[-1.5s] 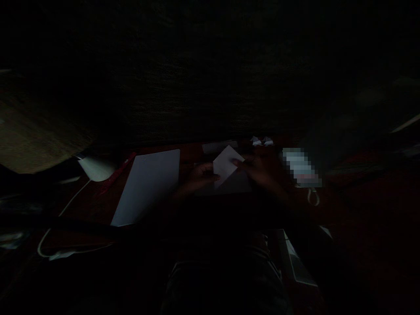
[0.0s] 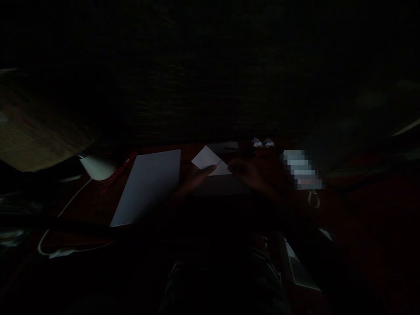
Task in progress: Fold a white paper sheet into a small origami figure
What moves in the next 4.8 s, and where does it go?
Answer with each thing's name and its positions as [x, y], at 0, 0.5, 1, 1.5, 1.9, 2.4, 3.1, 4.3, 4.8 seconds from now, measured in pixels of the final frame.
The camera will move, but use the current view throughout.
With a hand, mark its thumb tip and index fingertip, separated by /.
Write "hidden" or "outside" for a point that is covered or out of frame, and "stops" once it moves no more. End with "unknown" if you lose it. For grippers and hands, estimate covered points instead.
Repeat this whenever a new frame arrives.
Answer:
small folded white paper: [210, 162] [209, 160] [209, 161] [217, 162] [216, 159] [221, 170] stops
right hand: [227, 169]/[227, 168] [228, 172]/[222, 164] [227, 168]/[225, 166] [231, 162]/[233, 166] [228, 165]/[231, 168] [229, 164]/[232, 167] [229, 168]/[231, 165] [230, 177]/[223, 177] [230, 177]/[223, 179]

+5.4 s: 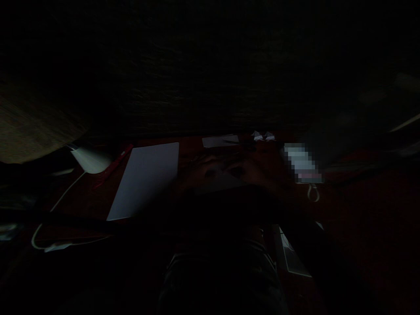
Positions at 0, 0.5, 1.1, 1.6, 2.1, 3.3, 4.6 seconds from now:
left hand: [215, 173]/[222, 164] [215, 173]/[222, 165] [214, 173]/[220, 163] [214, 173]/[221, 164] [215, 174]/[221, 165] [215, 174]/[225, 173] [216, 174]/[224, 177]

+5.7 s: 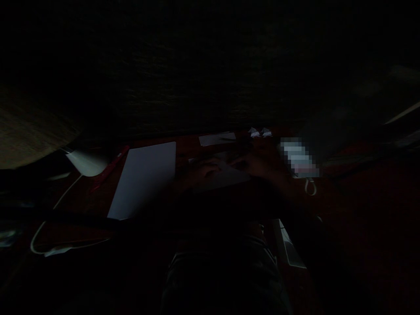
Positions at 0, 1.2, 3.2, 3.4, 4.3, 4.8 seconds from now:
left hand: [214, 173]/[221, 173] [214, 172]/[221, 173] [212, 172]/[220, 168] [211, 171]/[222, 165] [211, 171]/[219, 162] [212, 171]/[217, 162]
right hand: [231, 167]/[225, 168] [249, 168]/[241, 174] unknown

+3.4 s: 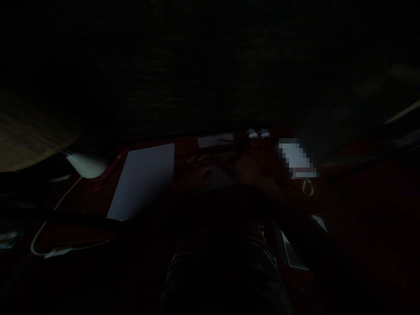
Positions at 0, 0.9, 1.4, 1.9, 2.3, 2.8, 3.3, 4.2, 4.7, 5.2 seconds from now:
right hand: [229, 172]/[224, 170] [229, 170]/[220, 166] [227, 169]/[217, 160] unknown

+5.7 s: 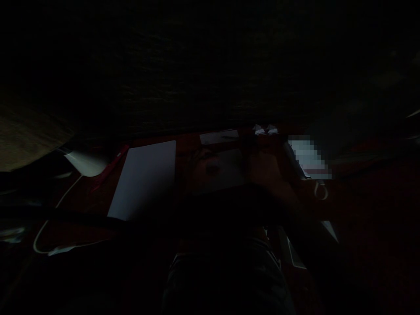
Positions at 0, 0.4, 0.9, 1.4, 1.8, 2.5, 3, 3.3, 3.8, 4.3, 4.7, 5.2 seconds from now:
small folded white paper: [226, 162] [226, 162] [223, 163] [222, 167] [221, 171] [225, 170] [223, 172] [221, 171] [226, 165] stops
left hand: [218, 169]/[218, 159] [218, 170]/[218, 157] [218, 168]/[217, 159] [211, 162]/[212, 164] [215, 163]/[212, 170] [219, 161]/[220, 161] [215, 155]/[210, 165] [218, 157]/[215, 161] [220, 161]/[217, 157] [217, 157]/[216, 162] [220, 160]/[217, 165] [220, 160]/[216, 163]
right hand: [245, 164]/[247, 167] [244, 166]/[245, 168] [238, 169]/[233, 167] [229, 171]/[225, 159] [232, 166]/[225, 156] [226, 161]/[227, 165] [226, 162]/[225, 164] [224, 162]/[224, 163] [226, 155]/[237, 161] [226, 157]/[232, 163] [224, 157]/[229, 164] [225, 157]/[232, 164]

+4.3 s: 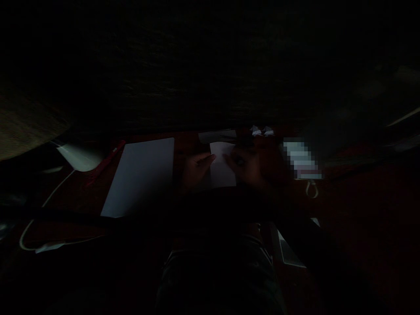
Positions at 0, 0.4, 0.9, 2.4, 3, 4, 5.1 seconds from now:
small folded white paper: [222, 164] [222, 165] [224, 165] [222, 176] stops
right hand: [224, 155]/[230, 162] [223, 156]/[227, 162] [224, 155]/[230, 162] [223, 168]/[221, 162] [223, 166]/[221, 165] stops

